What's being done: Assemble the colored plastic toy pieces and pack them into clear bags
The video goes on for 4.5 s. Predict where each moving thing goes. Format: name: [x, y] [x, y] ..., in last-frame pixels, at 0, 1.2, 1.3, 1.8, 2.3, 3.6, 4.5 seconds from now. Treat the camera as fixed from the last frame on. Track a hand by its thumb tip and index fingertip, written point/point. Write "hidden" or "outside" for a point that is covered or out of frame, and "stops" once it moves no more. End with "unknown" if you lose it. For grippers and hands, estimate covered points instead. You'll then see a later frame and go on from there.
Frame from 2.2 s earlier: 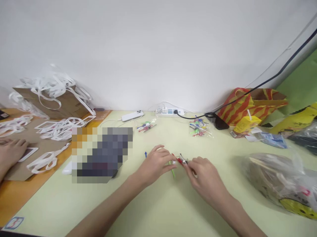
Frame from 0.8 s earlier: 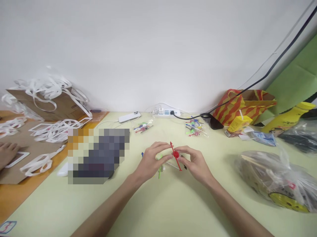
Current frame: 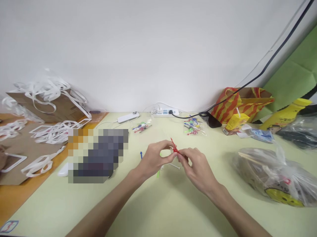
red plastic arrow: [177, 150] [174, 161] [174, 164] stops
red round spinner base: [175, 150] [170, 168] [170, 164] [173, 164] stops
black plastic arrow: [172, 152] [172, 152] [172, 152] [182, 156] [183, 150] [192, 148] [185, 149]
black round spinner base: [178, 157] [178, 157] [178, 157] [182, 155] [184, 151] [187, 153] [183, 154]
left hand: [176, 154]/[177, 150] [171, 172]/[170, 170] [172, 167]/[170, 166] [176, 165]/[176, 159] [181, 152]/[182, 152] [181, 156]/[187, 158] [182, 156]/[186, 153]
right hand: [179, 155]/[176, 161] [177, 165]/[179, 174] [179, 162]/[182, 171] [183, 157]/[178, 155] [188, 151]/[184, 147] [187, 151]/[189, 161] [187, 159]/[189, 164]

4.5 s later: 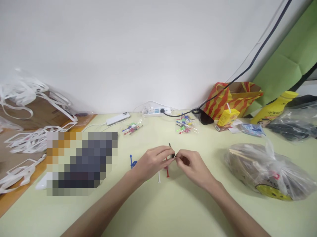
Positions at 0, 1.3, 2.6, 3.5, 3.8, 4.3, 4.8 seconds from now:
black plastic arrow: [173, 151] [181, 164] stops
black round spinner base: [173, 156] [173, 165] stops
blue plastic arrow: [131, 161] [131, 161] [131, 161] [136, 166] [134, 170] [131, 174] [130, 176]
blue round spinner base: [134, 164] [134, 164] [113, 154] [125, 165] [130, 171] [127, 174] [128, 175]
left hand: [172, 158]/[176, 155] [176, 168]/[175, 162] [116, 154]/[115, 151] [130, 168]/[125, 163] [135, 176]/[132, 169] [133, 180]/[132, 171] [134, 181]/[131, 173]
right hand: [178, 161]/[180, 167] [186, 164]/[190, 172] [132, 164]/[134, 167] [133, 165]/[139, 165] [130, 171]/[136, 170] [128, 173]/[131, 173] [125, 173]/[138, 174]

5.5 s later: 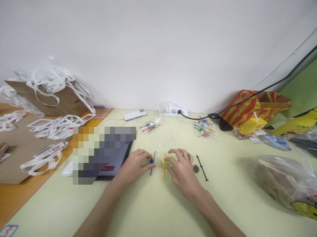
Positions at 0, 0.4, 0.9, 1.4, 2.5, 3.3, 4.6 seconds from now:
blue plastic arrow: [153, 163] [158, 160] [157, 157] [151, 165] [149, 170] stops
yellow plastic arrow: [164, 167] [164, 167] [164, 167] [163, 165] [164, 167] [168, 166] [173, 160]
yellow round spinner base: [164, 163] [164, 163] [164, 163] hidden [160, 161] [160, 157] [163, 159]
left hand: [156, 164]/[153, 161] [154, 161]/[153, 161] [156, 159]/[149, 163] [156, 157]/[145, 164] [159, 164]/[160, 161] [160, 160]/[161, 155] [162, 161]/[164, 157]

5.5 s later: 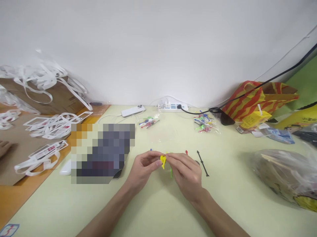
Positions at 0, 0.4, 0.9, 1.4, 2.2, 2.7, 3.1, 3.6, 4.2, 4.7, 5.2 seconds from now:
yellow plastic arrow: [163, 163] [159, 160] [156, 162] [153, 168] stops
yellow round spinner base: [162, 159] [159, 157] [155, 159] stops
green plastic arrow: [171, 173] [171, 173] [171, 173] [171, 173] [168, 167] [169, 167] [163, 163] [160, 166] [162, 168] [159, 169] [157, 163]
green round spinner base: [169, 157] [169, 157] [169, 157] [165, 158] [160, 160] [158, 157] [156, 154] [160, 159] [160, 161] [160, 165] [155, 157]
left hand: [162, 161]/[163, 156] [158, 159]/[159, 154] [155, 162]/[159, 158] [153, 162]/[159, 159] [162, 164]/[166, 157] [159, 161]/[160, 156] [159, 158]/[158, 151] [161, 163]/[161, 156] [161, 166]/[162, 160] [162, 170]/[162, 163] [156, 163]/[155, 154]
right hand: [173, 161]/[163, 158] [169, 165]/[159, 156] [184, 152]/[177, 149] [170, 156]/[171, 158] [167, 151]/[166, 154] [173, 156]/[169, 156] [165, 152]/[163, 150] [165, 155]/[164, 153] [165, 158]/[163, 158] [162, 166]/[167, 165] [174, 159]/[182, 162]

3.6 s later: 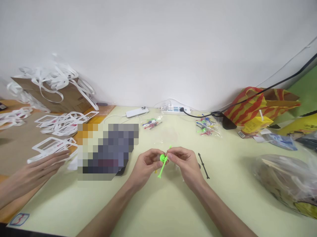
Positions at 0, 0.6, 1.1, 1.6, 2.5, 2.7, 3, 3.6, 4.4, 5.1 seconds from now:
green plastic arrow: [164, 164] [165, 165] [162, 167] [161, 160] [165, 159] [164, 160] [165, 159] [165, 161] [167, 159] [169, 157]
white round spinner base: [177, 167] [177, 167] [177, 167] [177, 167] [177, 167] [177, 167] [177, 167] [177, 167] [176, 167] [172, 162]
left hand: [164, 163]/[164, 156] [164, 165]/[164, 160] [164, 169]/[165, 163] [159, 162]/[158, 154] [163, 160]/[165, 156] [163, 160]/[165, 156] [163, 161]/[165, 156] [164, 163]/[165, 157] [176, 172]/[180, 166] [170, 165]/[173, 160]
right hand: [168, 155]/[167, 153] [167, 158]/[166, 158] [165, 165]/[170, 164] [176, 159]/[184, 162] [182, 168]/[179, 166] [182, 167]/[178, 167] [181, 168]/[178, 167] [181, 168]/[179, 166] [184, 165]/[182, 169] [188, 164]/[181, 167]

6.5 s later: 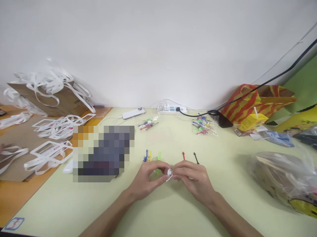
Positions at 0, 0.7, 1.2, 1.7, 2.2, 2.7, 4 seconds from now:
red plastic arrow: [184, 156] [184, 156] [184, 156] [184, 156] [184, 156] [186, 164] [181, 161]
red round spinner base: hidden hidden hidden [183, 165] [183, 166] [177, 159] [175, 160]
white plastic arrow: [170, 177] [170, 182] [172, 179] [163, 162] [165, 165] hidden hidden
white round spinner base: [170, 172] [170, 176] [172, 176] [163, 160] hidden hidden hidden
left hand: [169, 175]/[172, 172] [169, 181]/[172, 176] [169, 179]/[174, 174] [163, 161]/[167, 161] [165, 165]/[170, 159] [178, 160]/[182, 160] [174, 164]/[177, 158]
right hand: [176, 175]/[170, 176] [176, 172]/[175, 178] [179, 169]/[178, 174] [187, 164]/[189, 165] [183, 166]/[184, 169] [184, 156]/[185, 159] [180, 161]/[182, 159]

